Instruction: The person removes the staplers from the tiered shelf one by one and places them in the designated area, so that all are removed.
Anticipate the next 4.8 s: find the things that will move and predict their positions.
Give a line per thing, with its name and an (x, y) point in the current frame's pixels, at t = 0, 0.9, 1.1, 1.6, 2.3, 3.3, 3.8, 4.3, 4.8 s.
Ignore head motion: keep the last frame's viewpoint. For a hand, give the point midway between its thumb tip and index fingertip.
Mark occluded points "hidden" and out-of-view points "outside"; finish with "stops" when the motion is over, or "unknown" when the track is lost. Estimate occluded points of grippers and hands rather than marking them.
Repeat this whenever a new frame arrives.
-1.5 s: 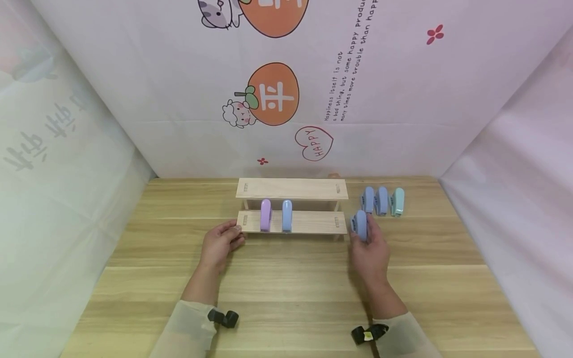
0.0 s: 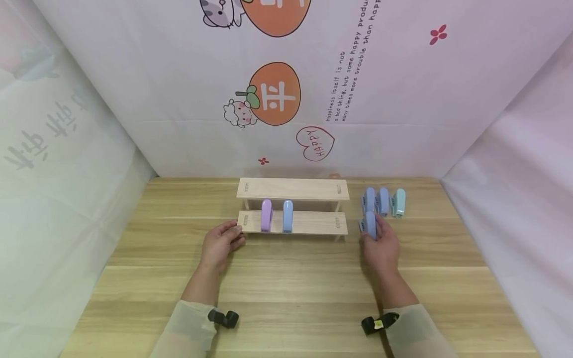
right hand: (377, 223) (378, 223) (378, 223) (379, 223) (385, 218) (370, 213) (359, 212) (352, 211) (343, 211)

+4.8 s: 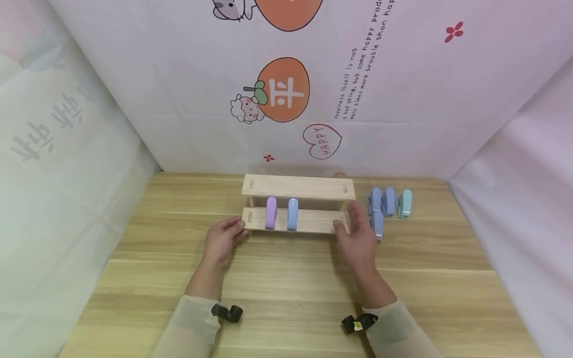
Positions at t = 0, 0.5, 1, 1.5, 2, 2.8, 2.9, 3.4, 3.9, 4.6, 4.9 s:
right hand: (350, 211) (338, 210) (326, 210) (313, 209) (303, 211) (297, 211) (297, 210) (297, 210) (298, 211) (302, 211) (304, 210)

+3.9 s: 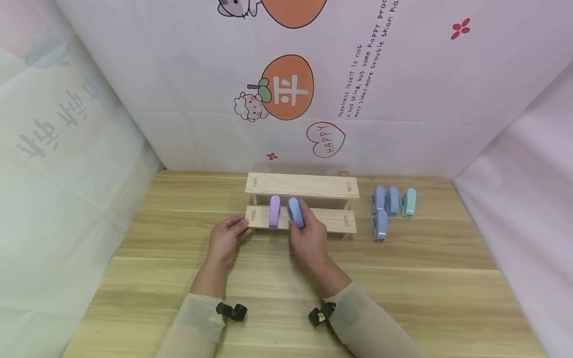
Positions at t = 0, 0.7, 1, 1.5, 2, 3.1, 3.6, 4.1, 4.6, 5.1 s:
blue stapler: (295, 213) (300, 212) (303, 212) (309, 212) (314, 211) (329, 212) (338, 213) (345, 214) (349, 215) (356, 217)
right hand: (301, 209) (306, 209) (308, 209) (315, 208) (320, 207) (336, 209) (344, 209) (350, 211) (355, 213) (362, 214)

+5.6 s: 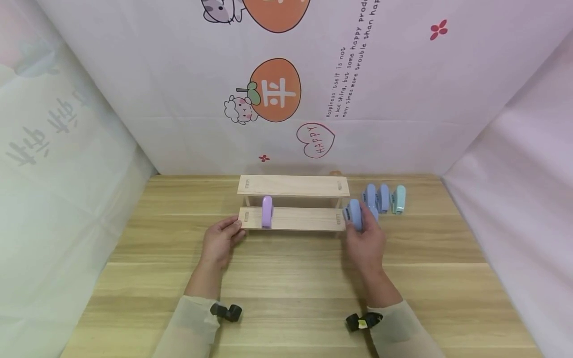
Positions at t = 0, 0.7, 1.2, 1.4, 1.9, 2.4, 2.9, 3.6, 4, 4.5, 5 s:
blue stapler: (354, 215) (368, 216) (376, 217) (379, 218) (385, 220) (389, 221) stops
right hand: (360, 212) (375, 213) (382, 215) (385, 215) (391, 218) (396, 219) (399, 219) (399, 219) (399, 220) stops

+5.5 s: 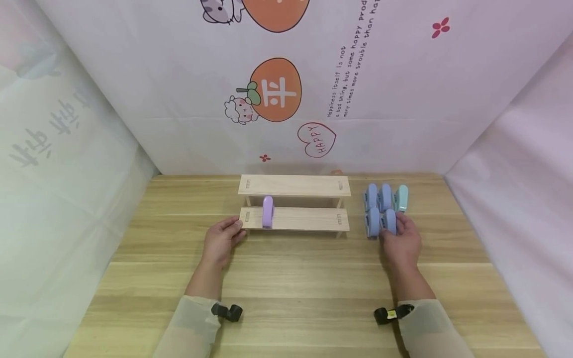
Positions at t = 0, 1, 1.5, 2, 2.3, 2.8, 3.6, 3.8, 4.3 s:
right hand: (396, 222) (400, 217) (403, 216) (399, 212) (392, 211) (384, 208) (368, 206) (360, 206) (346, 207)

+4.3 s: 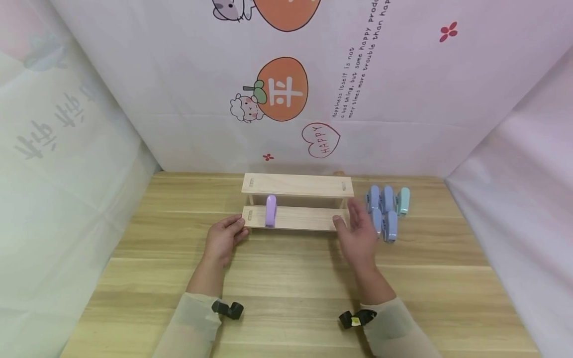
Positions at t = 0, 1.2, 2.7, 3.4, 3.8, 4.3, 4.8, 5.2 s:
right hand: (349, 207) (317, 211) (284, 213) (275, 211) (273, 209) (275, 208) (277, 210) (283, 209)

